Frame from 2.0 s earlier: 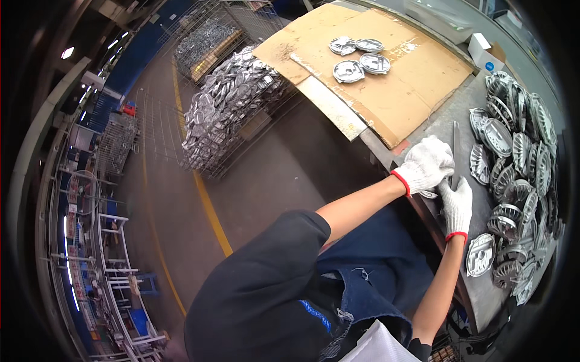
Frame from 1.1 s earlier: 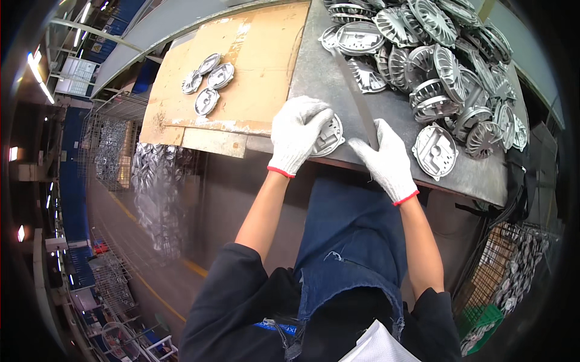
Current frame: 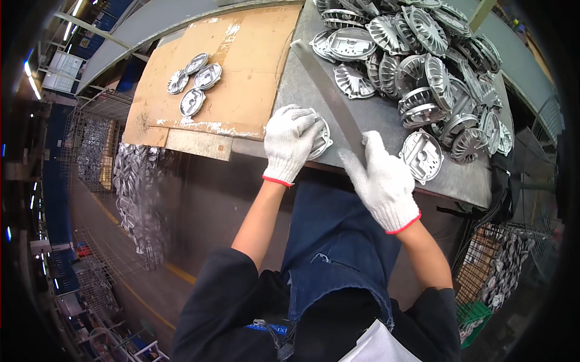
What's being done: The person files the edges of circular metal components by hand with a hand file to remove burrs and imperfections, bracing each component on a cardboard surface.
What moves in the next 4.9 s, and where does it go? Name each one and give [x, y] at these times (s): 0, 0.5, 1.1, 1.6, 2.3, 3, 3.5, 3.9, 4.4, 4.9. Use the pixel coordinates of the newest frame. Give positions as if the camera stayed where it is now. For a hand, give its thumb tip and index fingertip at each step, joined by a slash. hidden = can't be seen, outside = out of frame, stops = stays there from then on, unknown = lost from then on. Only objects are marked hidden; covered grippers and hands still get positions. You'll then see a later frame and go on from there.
flat metal hand file: [333, 100] [322, 100] [312, 100] [318, 103] [319, 105] [341, 123] [351, 100] [339, 101] [321, 109] [315, 103]
left hand: [319, 127]/[314, 118] [311, 125]/[307, 120] [299, 115]/[297, 110] [310, 102]/[306, 95] [314, 121]/[312, 113] [316, 122]/[311, 118] [323, 126]/[319, 118] [324, 126]/[320, 120] [322, 128]/[317, 125] [323, 116]/[319, 111]
right hand: [343, 156]/[362, 150] [319, 140]/[333, 134] [307, 130]/[312, 127] [310, 136]/[325, 132] [310, 134]/[328, 136] [335, 162]/[351, 157] [353, 168]/[371, 159] [346, 162]/[363, 153] [319, 138]/[337, 129] [313, 138]/[331, 134]

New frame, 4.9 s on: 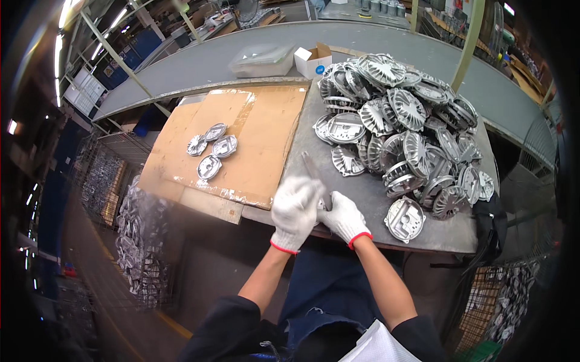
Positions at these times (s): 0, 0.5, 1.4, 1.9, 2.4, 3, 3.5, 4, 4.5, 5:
flat metal hand file: [317, 179] [361, 200] [424, 210] [360, 172] [366, 181] [356, 180] [340, 205] [331, 180] [335, 176] [339, 184]
round cast metal cover: [315, 208] [309, 212] [238, 131] stops
round cast metal cover: [405, 219] [405, 219] [377, 240] [322, 206] [323, 208] [325, 208] [324, 208] [321, 216] [327, 212] [321, 209]
left hand: [323, 190]/[320, 186] [306, 215]/[300, 211] [243, 155]/[244, 156] [321, 197]/[320, 191] [331, 193]/[330, 188] [334, 199]/[333, 191] [333, 197]/[329, 191] [333, 200]/[330, 195] [339, 193]/[336, 189] [334, 172]/[332, 167]
right hand: [315, 209]/[330, 206] [351, 234]/[364, 227] [396, 241]/[404, 230] [353, 208]/[359, 203] [356, 219]/[365, 211] [354, 223]/[370, 218] [352, 234]/[363, 225] [327, 209]/[342, 206] [331, 204]/[348, 203] [330, 212]/[346, 206]

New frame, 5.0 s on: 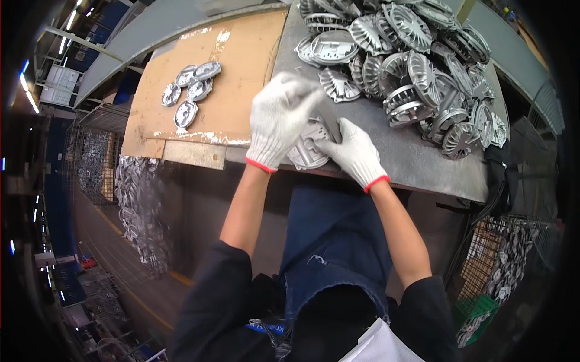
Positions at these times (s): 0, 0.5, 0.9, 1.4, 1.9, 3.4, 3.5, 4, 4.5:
flat metal hand file: [326, 113] [354, 152] [354, 103] [337, 142] [317, 111] [311, 116] [315, 117] [348, 153] [348, 149]
round cast metal cover: [308, 144] [313, 145] [314, 145] [315, 145] [312, 151] [297, 149] [300, 148] [307, 150] [307, 148]
left hand: [317, 99]/[314, 93] [321, 128]/[316, 123] [325, 135]/[321, 127] [325, 135]/[322, 129] [320, 138]/[318, 129] [300, 105]/[297, 98] [307, 106]/[303, 97] [314, 136]/[310, 129] [316, 140]/[315, 132]
right hand: [319, 147]/[338, 138] [352, 189]/[368, 185] [350, 171]/[368, 162] [353, 179]/[369, 168] [319, 146]/[337, 140] [308, 149]/[327, 147] [310, 150]/[328, 148] [346, 192]/[362, 185] [352, 190]/[367, 186]

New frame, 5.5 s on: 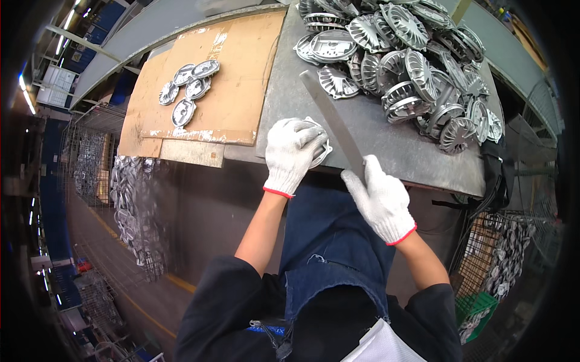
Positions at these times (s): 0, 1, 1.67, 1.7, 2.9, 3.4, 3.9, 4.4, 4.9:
flat metal hand file: [334, 123] [315, 107] [320, 101] [319, 101] [321, 100] [319, 101] [335, 107] [495, 113] [479, 131]
round cast metal cover: [309, 143] [306, 149] [311, 141] [310, 141] [309, 141] [300, 133] [301, 141] [222, 64] [222, 64]
round finned cast metal cover: [458, 135] [458, 135] [458, 135] [458, 135] [458, 135] [458, 135] [458, 135] [458, 136] [445, 161]
left hand: [322, 141]/[319, 134] [319, 133]/[316, 127] [320, 133]/[318, 127] [319, 133]/[317, 127] [323, 131]/[322, 126] [290, 83]/[288, 79] [290, 123]/[289, 126] [254, 102]/[255, 101] [336, 148]/[338, 147]
right hand: [345, 177]/[362, 170] [313, 143]/[330, 140] [316, 138]/[330, 134] [315, 138]/[329, 134] [315, 137]/[333, 133] [313, 138]/[330, 136] [327, 137]/[340, 130] [464, 121]/[472, 123] [456, 159]/[465, 151]

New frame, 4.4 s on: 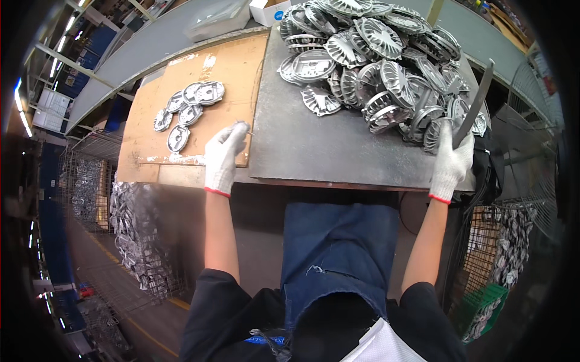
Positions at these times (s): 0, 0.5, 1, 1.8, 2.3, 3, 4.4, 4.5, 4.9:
flat metal hand file: [475, 107] [461, 128] [441, 146] [350, 140] [347, 154] [323, 132] [305, 123] [303, 123] [314, 133]
round finned cast metal cover: [440, 137] [432, 162] [408, 179] [298, 160] [300, 162] [303, 161] [300, 163] [298, 161] [296, 159]
left hand: [243, 127]/[244, 125] [322, 164]/[324, 162] [391, 192]/[393, 190] [289, 154]/[287, 147] [305, 144]/[302, 138] [307, 144]/[303, 139] [306, 142]/[303, 135] [303, 140]/[300, 134] [295, 126]/[293, 122]
right hand: [444, 121]/[453, 121] [442, 159]/[450, 150] [420, 180]/[426, 175] [331, 185]/[337, 180] [339, 194]/[348, 196] [333, 176]/[347, 173] [300, 155]/[317, 151] [298, 154]/[315, 151] [314, 168]/[330, 160]

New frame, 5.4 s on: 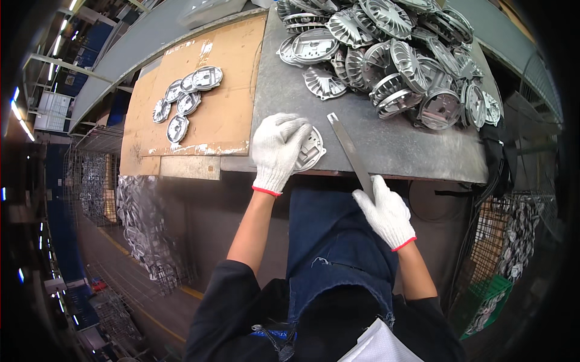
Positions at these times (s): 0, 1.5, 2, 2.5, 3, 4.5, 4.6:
flat metal hand file: [352, 154] [320, 117] [305, 107] [300, 105] [304, 93] [258, 103] [249, 111]
round finned cast metal cover: [304, 148] [305, 142] [301, 148] [288, 138] hidden hidden hidden
left hand: [306, 129]/[302, 124] [313, 132]/[308, 127] [312, 129]/[307, 123] [272, 97]/[270, 93] [276, 115]/[275, 112] [321, 126]/[311, 111] [377, 171]/[367, 154]
right hand: [355, 194]/[370, 183] [331, 161]/[348, 150] [304, 142]/[323, 135] [297, 136]/[314, 129] [292, 130]/[299, 124] [275, 139]/[271, 124] [271, 149]/[265, 135]

